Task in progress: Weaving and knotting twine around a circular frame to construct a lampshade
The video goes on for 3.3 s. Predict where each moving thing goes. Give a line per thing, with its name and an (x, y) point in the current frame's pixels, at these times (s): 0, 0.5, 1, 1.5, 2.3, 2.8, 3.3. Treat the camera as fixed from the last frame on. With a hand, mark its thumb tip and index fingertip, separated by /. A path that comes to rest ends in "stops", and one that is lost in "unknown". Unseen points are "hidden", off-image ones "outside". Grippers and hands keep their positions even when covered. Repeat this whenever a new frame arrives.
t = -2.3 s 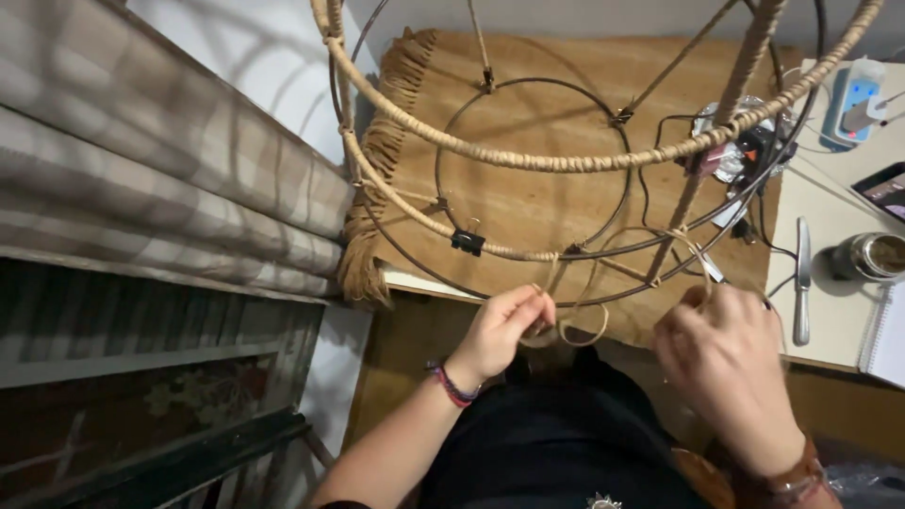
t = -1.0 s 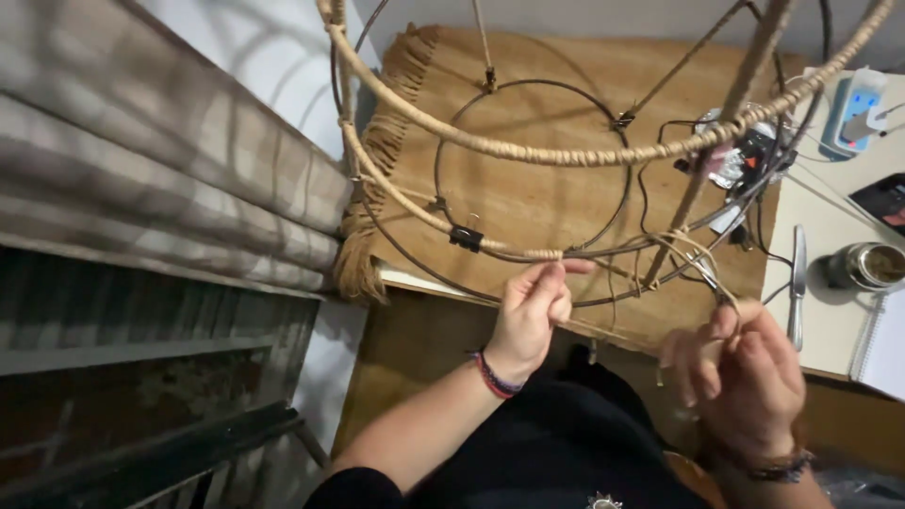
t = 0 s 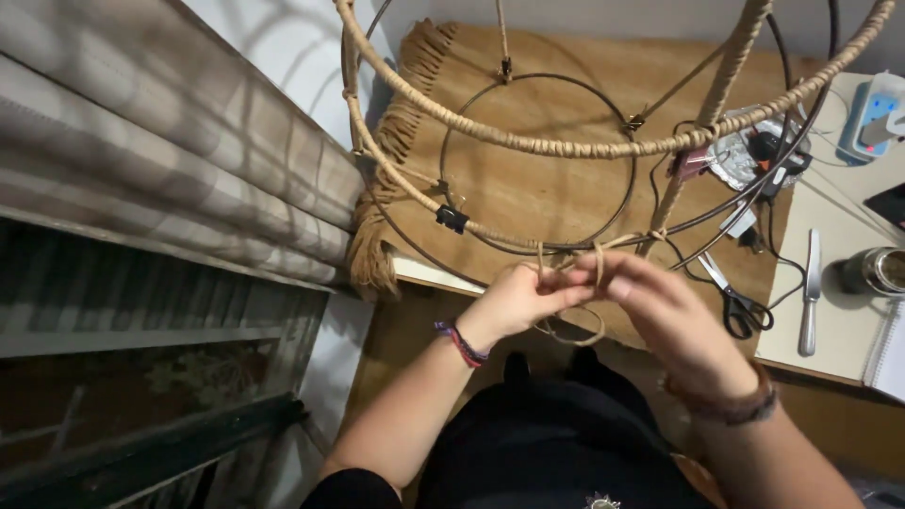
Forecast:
tan twine strand: (577, 304) (608, 275) (589, 291) (611, 303) (610, 319) (587, 330) (618, 333)
left hand: (595, 299)/(588, 291) (559, 283)/(569, 291) (532, 272)/(541, 303) (532, 267)/(538, 297) (592, 287)/(574, 314) (588, 285)/(579, 310) (542, 272)/(562, 281)
right hand: (611, 283)/(578, 259) (784, 299)/(770, 279) (758, 306)/(754, 308) (563, 367)/(552, 322) (668, 371)/(660, 337) (620, 270)/(645, 249) (650, 332)/(650, 327)

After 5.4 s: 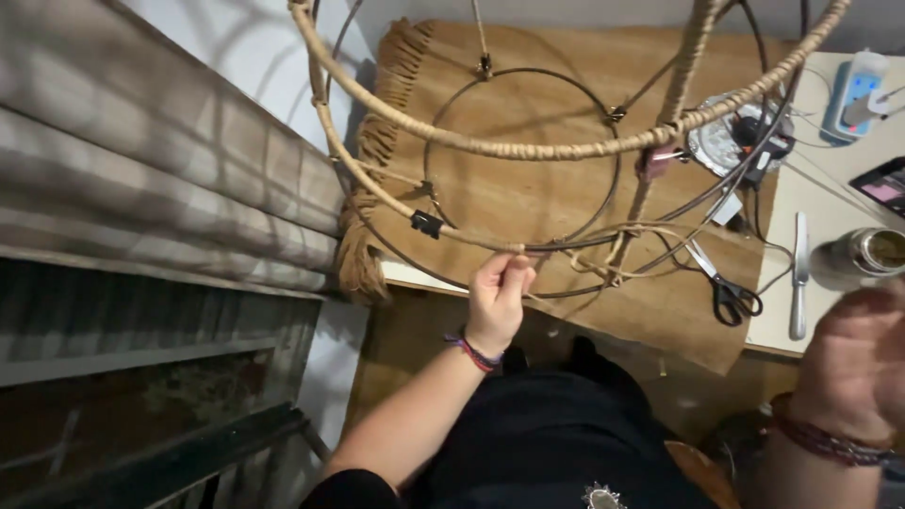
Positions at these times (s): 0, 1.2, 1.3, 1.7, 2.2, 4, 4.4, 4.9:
tan twine strand: (608, 252) (563, 262) (561, 272) (593, 241) (599, 257) (609, 251) (625, 250) (577, 236)
left hand: (522, 260)/(530, 273) (489, 269)/(503, 266) (499, 271)/(524, 275) (535, 263)/(547, 274) (534, 263)/(553, 270) (542, 260)/(555, 253) (535, 272)/(551, 283) (566, 197)/(574, 189)

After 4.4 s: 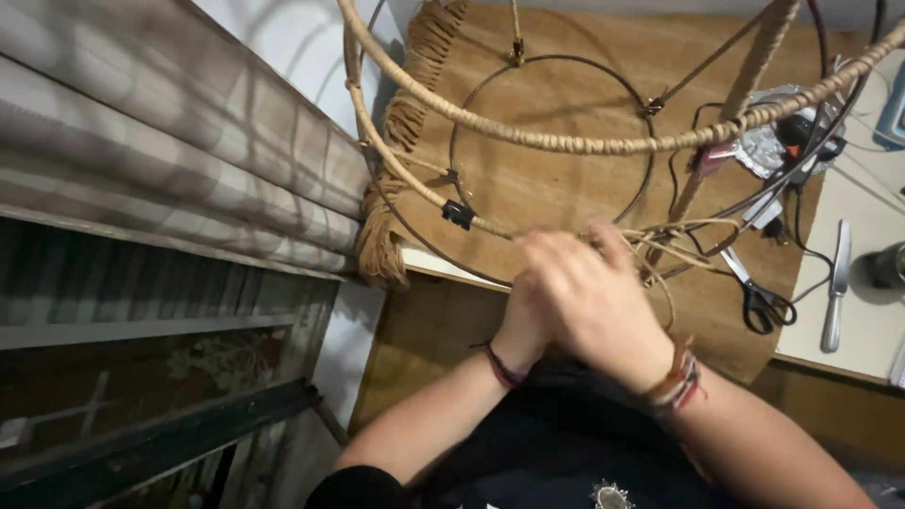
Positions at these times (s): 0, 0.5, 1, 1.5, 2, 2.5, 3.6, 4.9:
tan twine strand: (662, 252) (611, 235) (619, 260) (667, 239) (704, 238) (697, 236) (653, 256) (597, 220)
left hand: (562, 268)/(578, 280) (601, 193)/(609, 185) (566, 266)/(573, 279) (570, 256)/(586, 264) (569, 260)/(566, 286) (579, 240)/(588, 256) (562, 259)/(612, 255) (615, 200)/(611, 200)
right hand: (552, 287)/(522, 248) (569, 230)/(582, 234) (601, 336)/(592, 337) (904, 279)/(875, 280) (585, 260)/(561, 237) (599, 248)/(584, 239) (721, 307)/(675, 266) (589, 241)/(582, 233)

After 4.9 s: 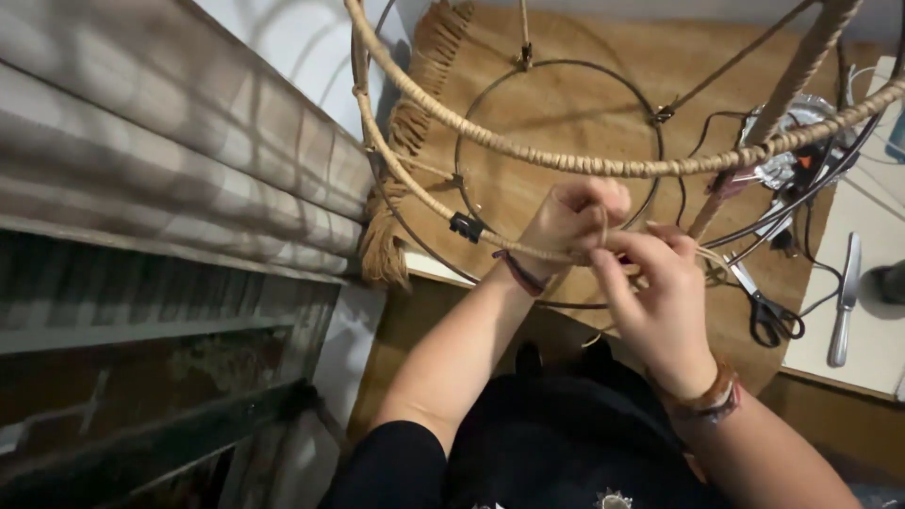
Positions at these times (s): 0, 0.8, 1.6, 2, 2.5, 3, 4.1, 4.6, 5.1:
tan twine strand: (608, 233) (672, 257) (628, 235) (624, 263) (622, 271) (596, 269) hidden (600, 262) (592, 263)
large black binder clip: (465, 226) (465, 226) (465, 226) (465, 226) (465, 226) (465, 226) (580, 260) (545, 256) (545, 256)
left hand: (626, 212)/(622, 213) (592, 270)/(603, 287) (647, 207)/(660, 201) (619, 236)/(622, 203) (598, 273)/(606, 276) (590, 270)/(600, 276) (587, 268)/(592, 285) (597, 307)/(588, 300) (600, 329)/(604, 318)
right hand: (600, 256)/(593, 247) (742, 304)/(692, 304) (612, 273)/(608, 259) (603, 301)/(603, 294) (627, 320)/(626, 325) (609, 259)/(610, 257) (581, 265)/(592, 245) (683, 306)/(686, 319) (644, 224)/(633, 218)

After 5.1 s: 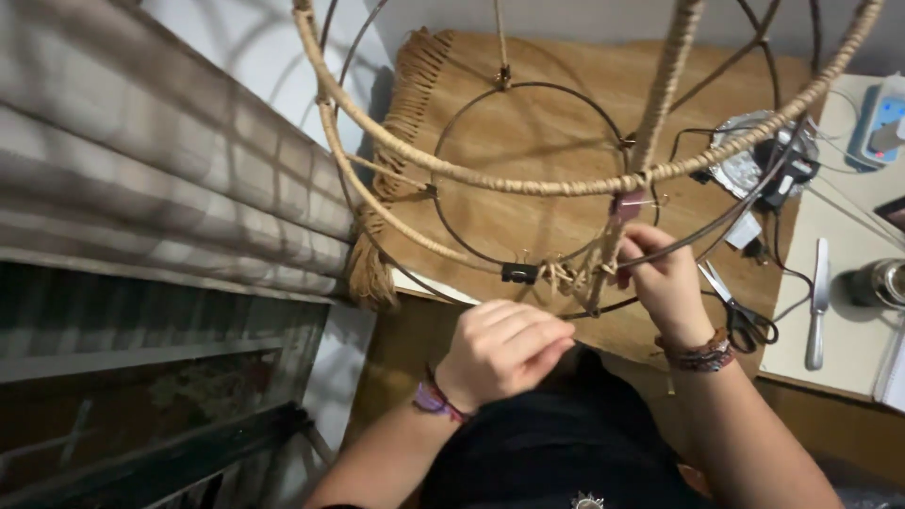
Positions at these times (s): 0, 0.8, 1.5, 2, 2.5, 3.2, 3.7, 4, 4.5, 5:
tan twine strand: (566, 280) (578, 297) (551, 288) (545, 295) (556, 321) (597, 250) (598, 262) (592, 257) (584, 276) (591, 275)
left hand: (572, 344)/(576, 334) (592, 361)/(594, 362) (552, 384)/(589, 361) (555, 394)/(600, 358) (556, 400)/(607, 363) (592, 272)/(586, 272) (587, 272)/(592, 269) (587, 282)/(581, 261) (602, 379)/(617, 361) (540, 379)/(532, 385)
right hand: (614, 241)/(604, 235) (628, 350)/(579, 327) (685, 408)/(664, 405) (649, 415)/(625, 412) (602, 409)/(590, 403) (607, 285)/(600, 282) (610, 269)/(600, 268) (631, 288)/(617, 291) (685, 347)/(664, 354) (712, 397)/(679, 415)

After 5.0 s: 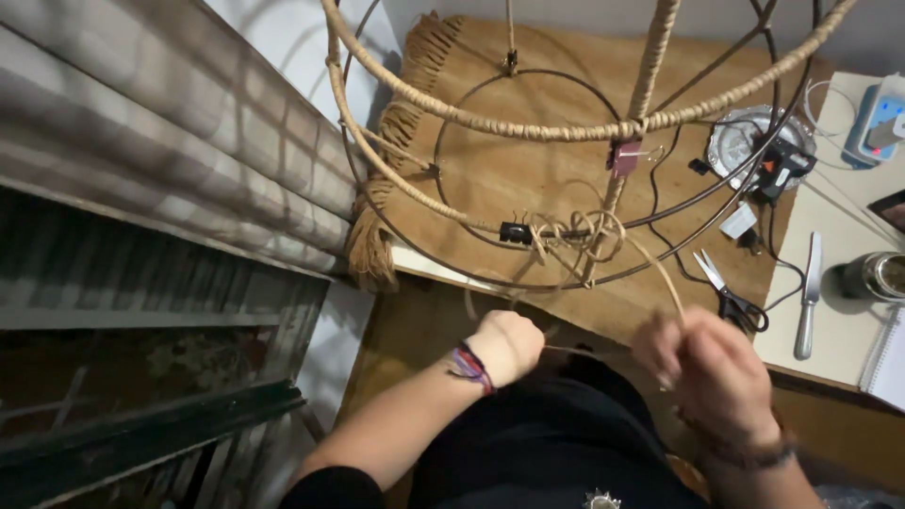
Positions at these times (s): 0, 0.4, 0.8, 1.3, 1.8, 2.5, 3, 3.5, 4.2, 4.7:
tan twine strand: (587, 240) (578, 235) (588, 245) (576, 235) (574, 236) (569, 240) (564, 259) (567, 264) (567, 266) (587, 252)
left hand: (533, 349)/(526, 356) (554, 388)/(575, 385) (588, 410)/(610, 417) (549, 377)/(565, 385) (615, 319)/(613, 325) (613, 337)/(626, 328) (609, 401)/(584, 379) (556, 275)/(610, 272) (540, 380)/(536, 383) (541, 350)/(545, 356)
right hand: (697, 338)/(665, 359) (655, 347)/(613, 344) (605, 351)/(569, 339) (650, 340)/(600, 316) (632, 313)/(617, 311) (671, 292)/(653, 296) (580, 296)/(581, 303) (584, 372)/(585, 378) (650, 343)/(598, 316) (670, 323)/(616, 317)

